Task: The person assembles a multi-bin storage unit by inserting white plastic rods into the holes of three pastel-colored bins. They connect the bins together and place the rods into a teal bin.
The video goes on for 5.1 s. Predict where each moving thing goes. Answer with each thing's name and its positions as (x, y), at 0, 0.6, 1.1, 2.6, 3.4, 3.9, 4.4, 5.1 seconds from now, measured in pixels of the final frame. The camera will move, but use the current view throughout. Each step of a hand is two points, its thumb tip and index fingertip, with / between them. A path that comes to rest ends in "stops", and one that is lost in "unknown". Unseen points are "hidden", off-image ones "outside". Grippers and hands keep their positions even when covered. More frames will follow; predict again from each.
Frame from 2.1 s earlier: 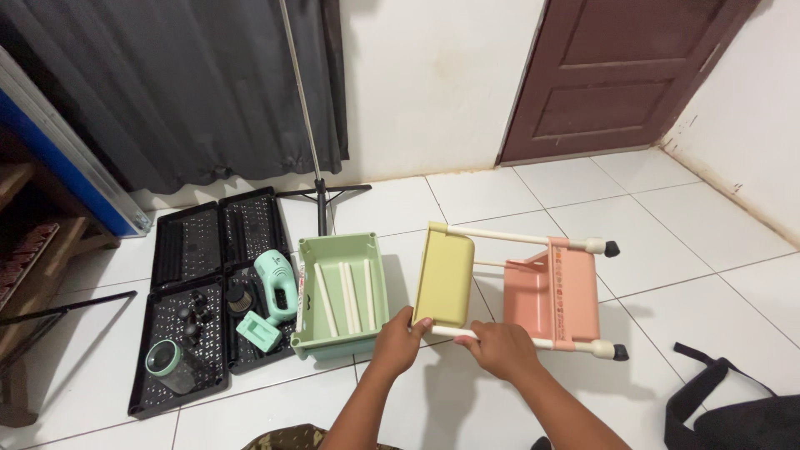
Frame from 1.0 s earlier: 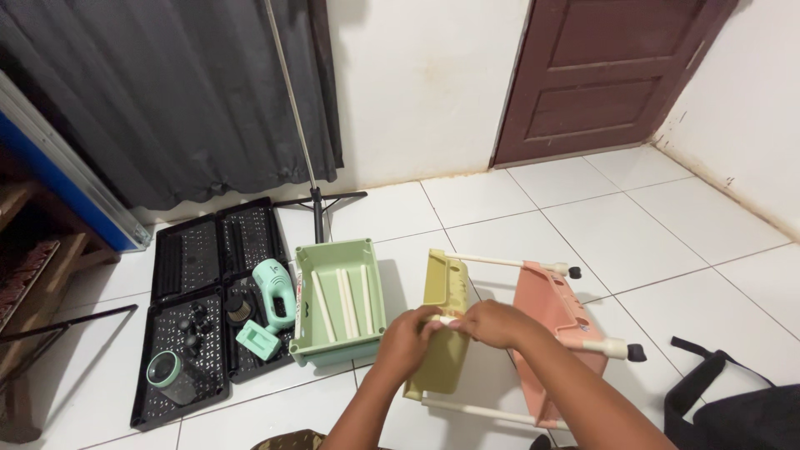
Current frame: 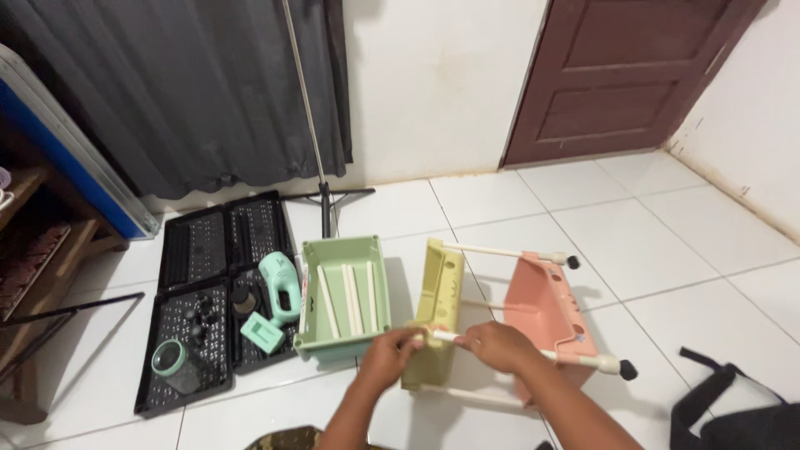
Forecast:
yellow plastic bin: (435, 312) (439, 319) (442, 318) (442, 300) stops
pink bin with wheels and rods: (548, 323) (543, 326) (553, 335) (556, 310) (555, 307) stops
white plastic rod: (484, 250) (481, 256) (491, 255) (490, 328) stops
left hand: (423, 340)/(424, 328) (430, 331)/(415, 318) (446, 320)/(441, 311) (437, 328)/(439, 312) (435, 329)/(441, 314) (430, 329)/(438, 313) stops
right hand: (457, 339)/(470, 348) (452, 383)/(465, 385) (449, 414)/(462, 404) (451, 326)/(470, 331) (454, 320)/(473, 333) (452, 330)/(471, 328) (453, 324)/(469, 327) (459, 327)/(465, 324)

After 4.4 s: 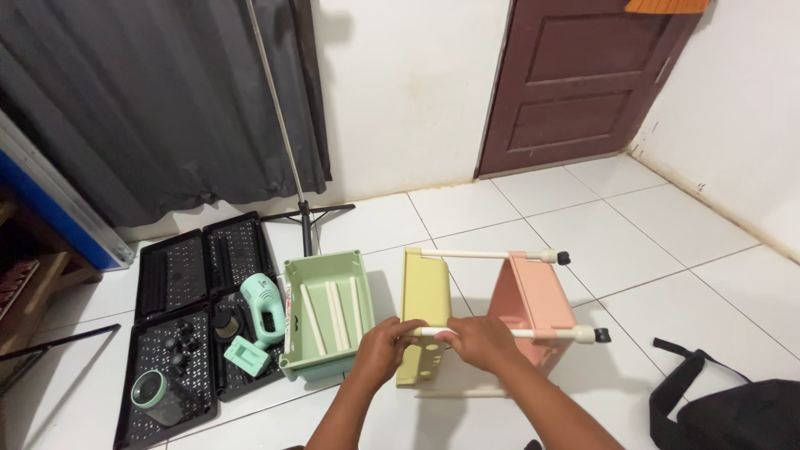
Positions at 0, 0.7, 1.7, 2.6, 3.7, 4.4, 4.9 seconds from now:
yellow plastic bin: (425, 307) (426, 308) (434, 344) (432, 374) stops
pink bin with wheels and rods: (531, 309) (536, 308) (561, 340) (564, 358) stops
white plastic rod: (475, 333) (479, 335) (486, 403) (492, 439) stops
left hand: (415, 340)/(422, 324) (415, 340)/(422, 324) (412, 350)/(399, 318) (430, 312)/(428, 305) stops
right hand: (439, 336)/(456, 338) (445, 338)/(452, 335) (456, 290)/(463, 282) (443, 318)/(467, 316) stops

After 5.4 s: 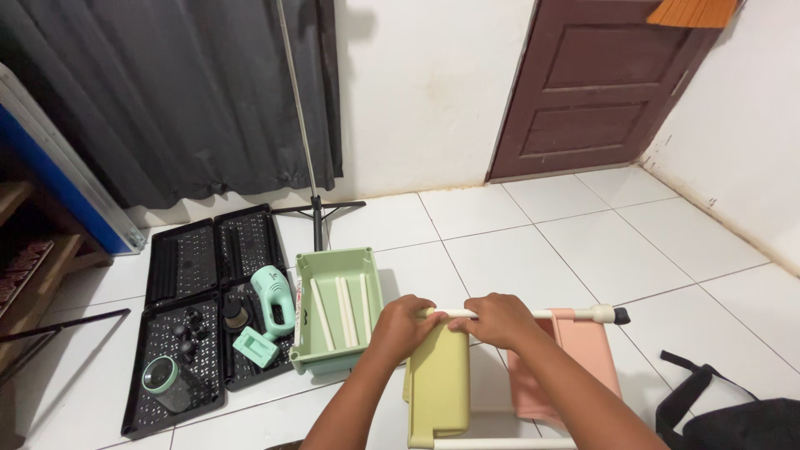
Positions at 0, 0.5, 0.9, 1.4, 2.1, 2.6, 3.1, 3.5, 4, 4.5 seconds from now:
yellow plastic bin: (439, 379) (444, 381) (441, 382) (429, 386) (388, 375) (369, 298) (330, 288) (335, 295) (335, 304) (335, 304)
pink bin with wheels and rods: (570, 366) (574, 364) (574, 366) (578, 369) (593, 380) (599, 382) (594, 379) (589, 373) (573, 358) (500, 345)
white plastic rod: (500, 442) (505, 442) (502, 443) (503, 446) (510, 433) (522, 419) (523, 416) (520, 413) (507, 402) (422, 350)
left hand: (443, 314)/(432, 308) (446, 315)/(442, 316) (450, 313)/(443, 312) (448, 313)/(436, 292) (401, 316)/(384, 313) (425, 379)/(421, 369) (369, 339)/(371, 332) (378, 355)/(376, 333) (476, 409)/(482, 398) (397, 351)/(395, 338)
right hand: (450, 325)/(471, 319) (460, 317)/(474, 312) (463, 319)/(475, 317) (462, 318)/(475, 318) (471, 315)/(489, 318) (484, 313)/(495, 316) (483, 310)/(491, 309) (480, 306)/(488, 304) (458, 302)/(466, 273) (497, 349)/(512, 310)

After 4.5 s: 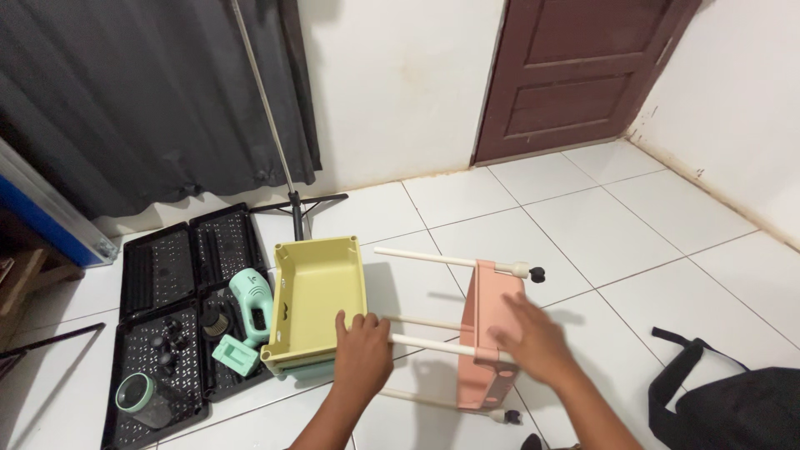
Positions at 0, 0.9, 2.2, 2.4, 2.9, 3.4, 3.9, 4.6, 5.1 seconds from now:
pink bin with wheels and rods: (491, 331) (492, 319) (491, 318) (491, 324) (502, 331) (499, 335) (494, 319) (479, 309) (493, 304)
white plastic rod: (412, 341) (412, 331) (411, 342) (410, 357) (408, 383) (408, 380) (414, 375) (412, 380) (422, 370)
left hand: (387, 344)/(384, 330) (453, 340)/(434, 337) (429, 348)/(436, 330) (427, 363)/(434, 345) (425, 395)/(431, 380) (422, 391)/(428, 379) (424, 383)/(416, 371) (419, 386)/(407, 386) (402, 375)/(400, 369)
right hand: (488, 335)/(503, 295) (477, 359)/(483, 301) (484, 365)/(487, 306) (487, 376)/(485, 314) (500, 402)/(490, 338) (497, 397)/(485, 340) (505, 381)/(490, 329) (503, 369)/(478, 332) (517, 368)/(495, 326)

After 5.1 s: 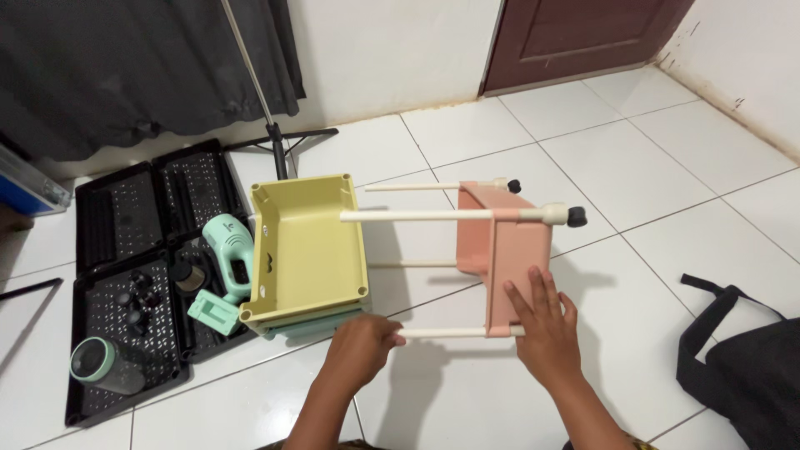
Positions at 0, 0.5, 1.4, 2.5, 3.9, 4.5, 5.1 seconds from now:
white plastic rod: (422, 333) (428, 324) (426, 332) (427, 337) (307, 246) (309, 272) (266, 275)
left hand: (400, 339)/(397, 331) (409, 331)/(405, 313) (409, 328)/(403, 332) (407, 336)/(398, 334) (307, 300)/(293, 277) (306, 291)/(290, 274) (367, 299)/(339, 262)
right hand: (529, 327)/(508, 281) (533, 321)/(514, 274) (537, 323)/(510, 269) (537, 326)/(515, 273) (540, 328)/(519, 276) (540, 328)/(517, 277) (520, 331)/(524, 275)

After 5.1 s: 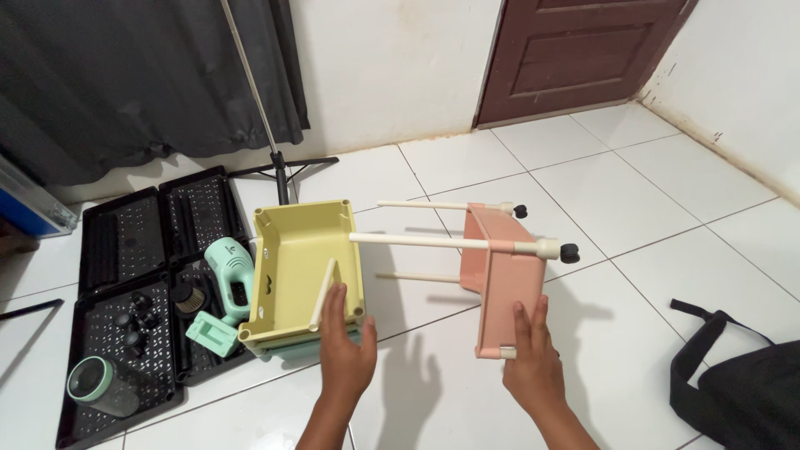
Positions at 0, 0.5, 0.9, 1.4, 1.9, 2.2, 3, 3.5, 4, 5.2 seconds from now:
pink bin with wheels and rods: (504, 275) (485, 281) (494, 277) (488, 269) (491, 276) (484, 281) stops
left hand: (368, 320)/(341, 284) (451, 369)/(439, 325) (466, 386)/(458, 347) (422, 344)/(412, 306) (434, 357)/(427, 318) (435, 353)/(430, 335) (437, 354)/(427, 347) (433, 353)/(426, 351) (423, 351)/(422, 333) (375, 354)/(374, 345)
right hand: (517, 354)/(518, 299) (481, 372)/(491, 315) (471, 375)/(497, 320) (487, 355)/(491, 313) (470, 350)/(487, 320) (467, 358)/(485, 326) (469, 354)/(480, 318) (471, 355)/(479, 317) (472, 355)/(484, 319) (476, 353)/(487, 316)

